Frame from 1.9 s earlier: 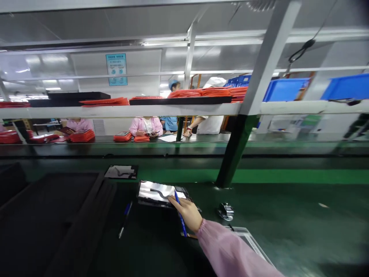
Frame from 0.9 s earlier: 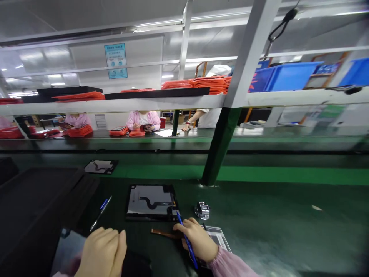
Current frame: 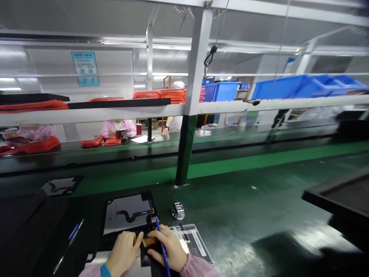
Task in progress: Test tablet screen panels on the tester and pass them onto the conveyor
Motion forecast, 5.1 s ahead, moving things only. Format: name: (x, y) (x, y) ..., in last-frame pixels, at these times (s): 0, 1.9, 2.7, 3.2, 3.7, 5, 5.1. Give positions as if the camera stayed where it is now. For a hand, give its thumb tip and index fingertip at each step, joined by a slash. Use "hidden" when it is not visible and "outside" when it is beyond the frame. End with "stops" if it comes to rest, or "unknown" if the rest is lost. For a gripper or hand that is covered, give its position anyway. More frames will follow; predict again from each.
blue pen: (163, 248) hidden (156, 241) (155, 247) (155, 242) (155, 250) (155, 253)
orange tester flex cable: (149, 242) (152, 242) (154, 240) (144, 254) (145, 247) (146, 259) (146, 260)

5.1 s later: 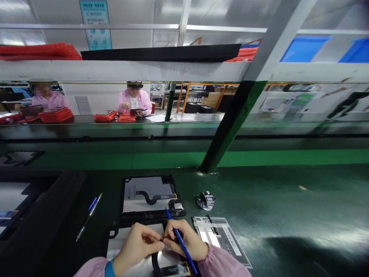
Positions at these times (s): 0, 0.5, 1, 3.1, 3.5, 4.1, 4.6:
tablet screen panel with black ribbon: (149, 254) (149, 254) (149, 254) (149, 254) (149, 254) (145, 248) (146, 209)
blue pen: (182, 242) (184, 240) (183, 243) (215, 204) (223, 235) (219, 228) (205, 213)
orange tester flex cable: (164, 239) (165, 240) (165, 242) (186, 236) (186, 236) (186, 236) hidden
left hand: (163, 246)/(162, 242) (166, 245)/(154, 233) (166, 250)/(151, 233) unknown
right hand: (163, 244)/(175, 240) (165, 242)/(176, 238) (165, 244)/(177, 242) (205, 204)/(210, 200) (213, 220)/(212, 222) (211, 218)/(213, 225) (188, 198)/(189, 193)

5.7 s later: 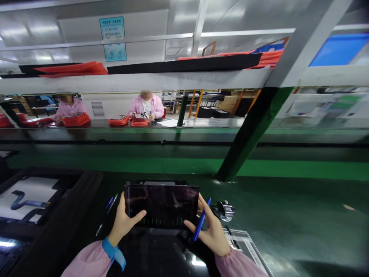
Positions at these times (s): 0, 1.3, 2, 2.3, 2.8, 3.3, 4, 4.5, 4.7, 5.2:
tablet screen panel with black ribbon: (162, 205) (168, 210) (162, 211) (160, 212) (163, 212) (165, 215) (168, 219) (165, 215) (164, 214) (161, 212)
blue pen: (202, 220) (218, 216) (206, 201) (196, 187) (210, 208) (216, 215) (223, 221) (242, 227) (230, 222) (168, 241)
left hand: (143, 207)/(131, 187) (136, 212)/(136, 198) (139, 212)/(138, 207) (138, 211)/(137, 208) (133, 201)/(142, 204) unknown
right hand: (186, 219)/(198, 192) (204, 204)/(216, 212) (183, 193)/(187, 193) (181, 176)/(178, 168) (188, 196)/(204, 203) (199, 198)/(210, 206) (205, 204)/(217, 207) (229, 206)/(235, 205) (212, 204)/(220, 203) (165, 228)/(154, 230)

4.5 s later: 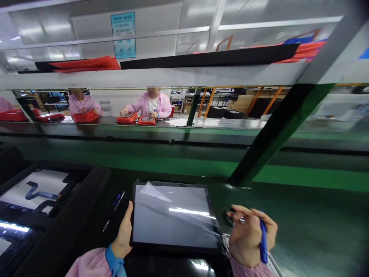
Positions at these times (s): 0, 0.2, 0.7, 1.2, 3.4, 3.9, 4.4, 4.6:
tablet screen panel with black ribbon: (173, 215) (172, 215) (169, 212) (169, 212) hidden (171, 264) stops
blue pen: (263, 237) (248, 231) (178, 244) (236, 234) hidden outside outside outside
orange tester flex cable: hidden hidden hidden hidden (216, 248) (216, 248) (216, 248) (213, 263)
right hand: (248, 213)/(254, 212) (228, 209)/(236, 208) (174, 230)/(162, 231) (216, 217)/(220, 216) unknown

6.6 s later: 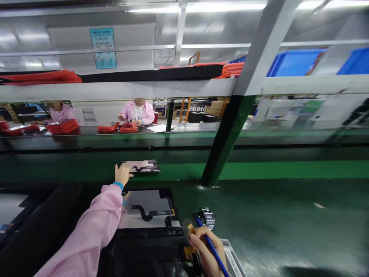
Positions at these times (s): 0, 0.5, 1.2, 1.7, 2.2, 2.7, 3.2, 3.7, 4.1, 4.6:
tablet screen panel with black ribbon: (147, 258) (147, 258) outside outside stops
blue pen: (212, 247) (209, 249) (214, 251) (208, 254) (201, 257) (193, 260) (187, 267) (185, 272) stops
orange tester flex cable: (191, 240) (187, 243) (187, 245) (182, 248) (175, 256) (168, 264) (163, 267) (161, 271) (161, 271) (164, 266)
right hand: (190, 233)/(194, 245) (187, 235)/(193, 245) (191, 232)/(197, 241) (191, 254)/(194, 247) unknown

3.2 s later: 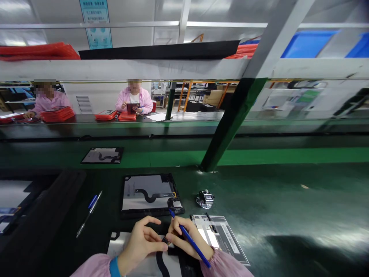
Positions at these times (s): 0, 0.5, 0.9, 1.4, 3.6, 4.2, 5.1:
tablet screen panel with black ribbon: (148, 257) (148, 257) (148, 257) (148, 257) (146, 218) (146, 220) (144, 214)
blue pen: (190, 239) (188, 243) (188, 243) (189, 244) (195, 229) (194, 230) (188, 209)
left hand: (171, 250)/(160, 225) (170, 254)/(162, 226) (168, 257)/(164, 227) (169, 252)/(165, 227) (105, 199)/(115, 194) (127, 214)/(117, 196) (115, 204)/(113, 209)
right hand: (165, 235)/(181, 234) (165, 238)/(182, 239) (164, 241)/(183, 241) (164, 240)/(183, 241) (179, 215)/(186, 198) (179, 225)/(185, 200) (177, 196)/(186, 203)

